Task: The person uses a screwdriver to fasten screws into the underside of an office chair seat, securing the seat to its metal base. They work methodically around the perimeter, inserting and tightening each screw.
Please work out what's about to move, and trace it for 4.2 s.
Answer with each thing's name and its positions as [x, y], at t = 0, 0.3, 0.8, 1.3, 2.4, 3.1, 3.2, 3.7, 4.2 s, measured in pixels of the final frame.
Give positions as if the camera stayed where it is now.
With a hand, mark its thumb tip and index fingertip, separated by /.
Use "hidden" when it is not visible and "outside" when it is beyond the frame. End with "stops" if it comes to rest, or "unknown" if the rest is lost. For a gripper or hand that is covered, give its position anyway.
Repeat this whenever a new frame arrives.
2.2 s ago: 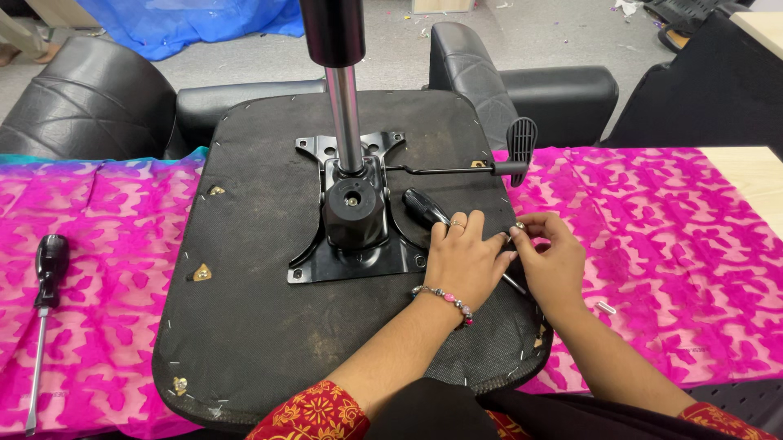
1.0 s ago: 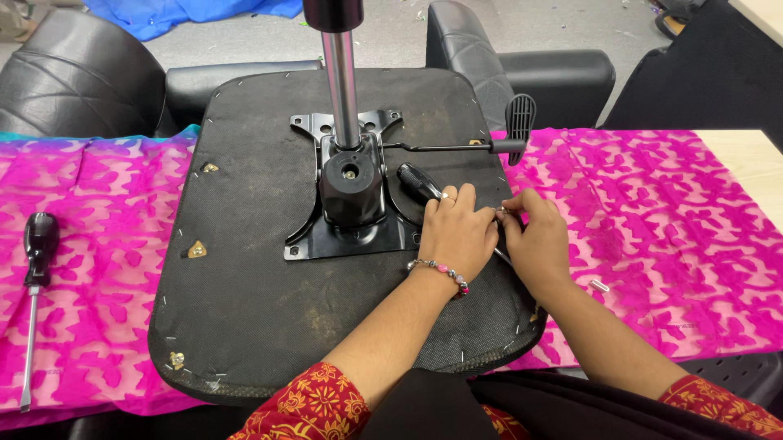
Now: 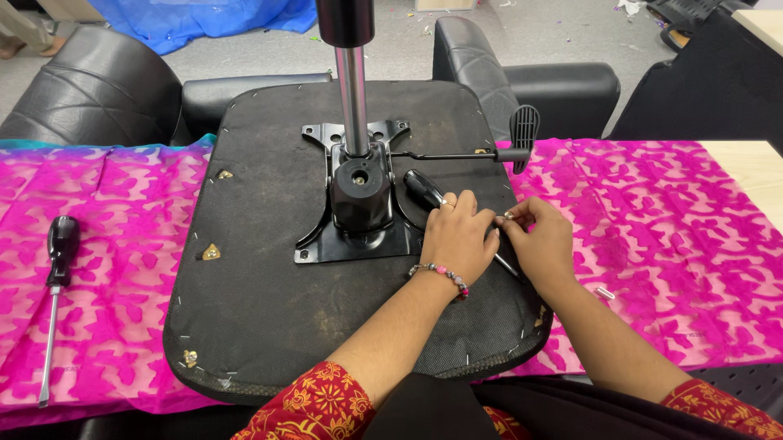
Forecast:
black-handled screwdriver: [434, 198] [434, 198] [434, 198] [434, 198] [492, 206] [633, 188] [645, 205] [627, 162] [615, 152]
silver screw: [507, 218] [510, 216] [511, 217] [510, 222] [510, 222] [510, 222] [510, 222] [534, 214] [522, 210]
left hand: [496, 234]/[489, 224] [496, 233]/[488, 223] [486, 222]/[486, 205] [470, 215]/[468, 200] [436, 214]/[431, 202] [480, 236]/[478, 215] [507, 233]/[504, 202] [537, 220]/[535, 211] [536, 217]/[520, 211]
right hand: [502, 220]/[512, 219] [496, 222]/[521, 224] [504, 225]/[508, 216] [497, 231]/[522, 216] [517, 239]/[515, 267] [564, 211]/[557, 216] [565, 209]/[560, 210] [569, 188]/[563, 189] [559, 184]/[551, 184]

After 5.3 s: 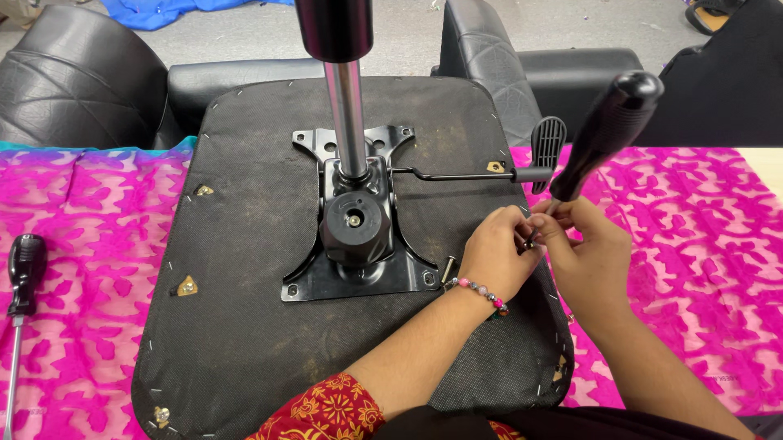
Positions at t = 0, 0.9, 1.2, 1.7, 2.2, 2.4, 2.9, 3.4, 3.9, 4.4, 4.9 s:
black-handled screwdriver: [579, 169] [606, 175] [582, 180] [626, 213] [619, 190] [616, 193] [611, 186] [599, 184] [607, 176] [604, 178] [594, 176]
right hand: [541, 215]/[544, 213] [553, 217]/[555, 190] [553, 223]/[550, 202] [565, 232]/[580, 221] [562, 224]/[577, 210] [562, 227]/[575, 213] [561, 225]/[565, 208] [551, 222]/[568, 209] [558, 219]/[550, 210] [552, 220]/[560, 212] [549, 224]/[545, 211]

